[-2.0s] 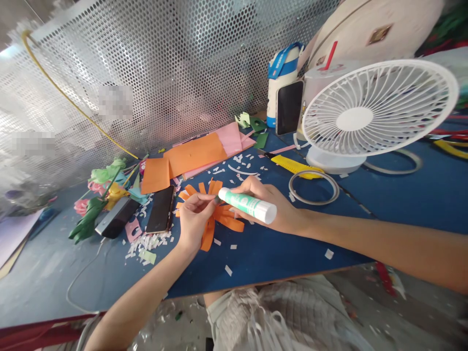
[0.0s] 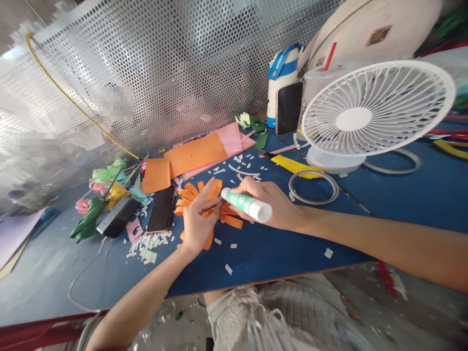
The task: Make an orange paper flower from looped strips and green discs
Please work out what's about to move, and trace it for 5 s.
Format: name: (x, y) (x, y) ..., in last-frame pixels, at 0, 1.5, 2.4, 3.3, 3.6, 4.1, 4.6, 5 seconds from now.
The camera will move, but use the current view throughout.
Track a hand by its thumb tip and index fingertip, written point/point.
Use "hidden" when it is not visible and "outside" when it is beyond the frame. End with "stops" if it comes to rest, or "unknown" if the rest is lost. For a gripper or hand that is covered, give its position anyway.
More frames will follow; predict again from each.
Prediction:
green and white glue stick: (246, 204) (245, 203) (246, 208) (249, 207) (260, 186) (258, 189) (253, 197) (250, 199)
left hand: (221, 206)/(215, 182) (220, 200)/(210, 178) (219, 200)/(205, 176) (219, 196)/(207, 177) (216, 195)/(212, 188) (215, 194)/(212, 195) (216, 195)/(209, 199) (222, 199)/(213, 193)
right hand: (234, 207)/(239, 197) (237, 207)/(227, 199) (235, 206)/(232, 202) (238, 204)/(235, 198) (246, 191)/(243, 185) (245, 194)/(242, 189) (239, 203)/(233, 194) (237, 204)/(230, 192)

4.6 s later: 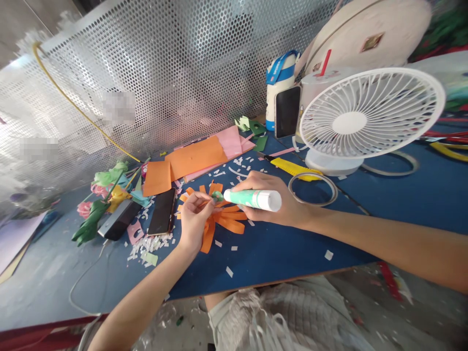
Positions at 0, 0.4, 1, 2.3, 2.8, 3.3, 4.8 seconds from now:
green and white glue stick: (252, 199) (250, 201) (246, 209) (246, 206) (245, 209) (245, 211) (251, 195)
left hand: (217, 198)/(210, 201) (222, 201)/(214, 195) (218, 200)/(215, 197) (219, 199)/(215, 183) (222, 200)/(216, 185) (222, 201)/(215, 183) (220, 200)/(210, 180)
right hand: (239, 205)/(234, 197) (237, 206)/(230, 195) (235, 214)/(227, 203) (235, 205)/(231, 201) (234, 211)/(230, 203) (235, 209)/(231, 204) (235, 205)/(244, 198)

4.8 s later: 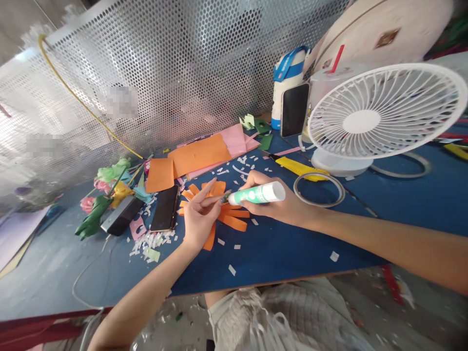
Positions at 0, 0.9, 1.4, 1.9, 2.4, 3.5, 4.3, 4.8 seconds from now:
green and white glue stick: (257, 194) (254, 190) (254, 184) (252, 206) (253, 202) (256, 208) (255, 174) (249, 161)
left hand: (224, 198)/(214, 177) (218, 195)/(209, 176) (220, 196)/(209, 176) (216, 194)/(210, 178) (214, 192)/(211, 178) (225, 197)/(212, 178) (223, 196)/(211, 179) (222, 194)/(208, 178)
right hand: (240, 203)/(249, 196) (239, 200)/(246, 195) (239, 191)/(252, 191) (238, 214)/(229, 200) (237, 211)/(230, 195) (241, 209)/(234, 199) (249, 177)/(237, 161) (246, 168)/(264, 156)

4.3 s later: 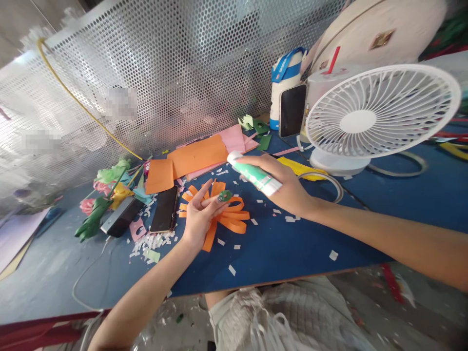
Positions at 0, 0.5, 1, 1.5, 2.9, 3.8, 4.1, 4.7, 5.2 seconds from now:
green and white glue stick: (254, 175) (248, 161) (250, 165) stops
small green paper disc: (225, 196) (224, 195) (223, 195) (229, 199) (234, 199) (233, 207) stops
orange looped paper flower: (214, 211) (214, 211) (214, 211) (214, 211) (213, 210) (225, 206) stops
left hand: (222, 196)/(211, 180) (221, 194)/(208, 178) (218, 194)/(203, 176) (223, 212)/(218, 203) (201, 223)/(203, 218) (229, 209)/(228, 205) stops
right hand: (249, 177)/(236, 162) (245, 169)/(263, 156) (247, 170)/(254, 147) (240, 188)/(240, 194) (237, 195)/(243, 197) (239, 201)/(241, 204) (239, 202)/(240, 205) (240, 202)/(244, 203) (241, 202)/(246, 204)

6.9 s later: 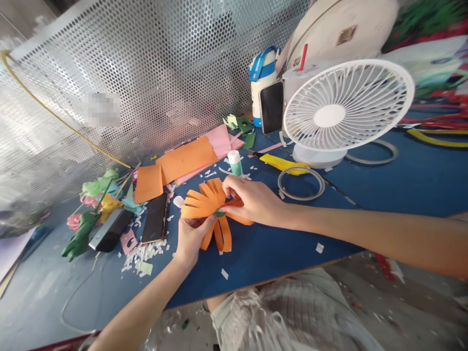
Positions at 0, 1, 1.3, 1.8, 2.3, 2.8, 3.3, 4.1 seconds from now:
right hand: (222, 208)/(230, 196) (219, 209)/(228, 207) (222, 207)/(229, 208) (220, 212)/(231, 214) (219, 213)/(227, 212) (216, 216)/(232, 215) (220, 209)/(227, 211) (222, 212)/(212, 199)

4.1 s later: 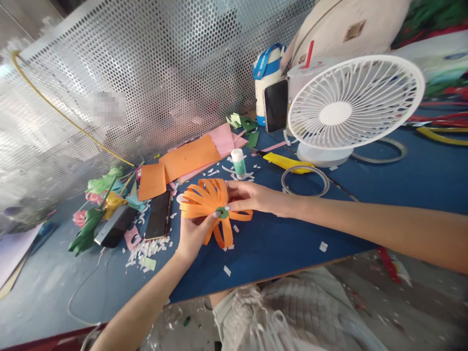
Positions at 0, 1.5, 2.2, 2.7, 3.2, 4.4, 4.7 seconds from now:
small green paper disc: (222, 213) (222, 210) (189, 164) hidden hidden (230, 135) (230, 135)
orange looped paper flower: (216, 209) (216, 208) (195, 187) (198, 124) (229, 135) stops
left hand: (218, 211)/(214, 202) (221, 211)/(215, 204) (156, 166)/(190, 162) (176, 92)/(199, 104) (220, 113)/(219, 112) (168, 146)/(165, 149) (182, 141)/(179, 142)
right hand: (226, 209)/(215, 196) (222, 210)/(220, 205) (235, 175)/(225, 172) (228, 190)/(232, 201) (230, 194)/(234, 210) (229, 217)/(238, 229) (230, 210)/(236, 223)

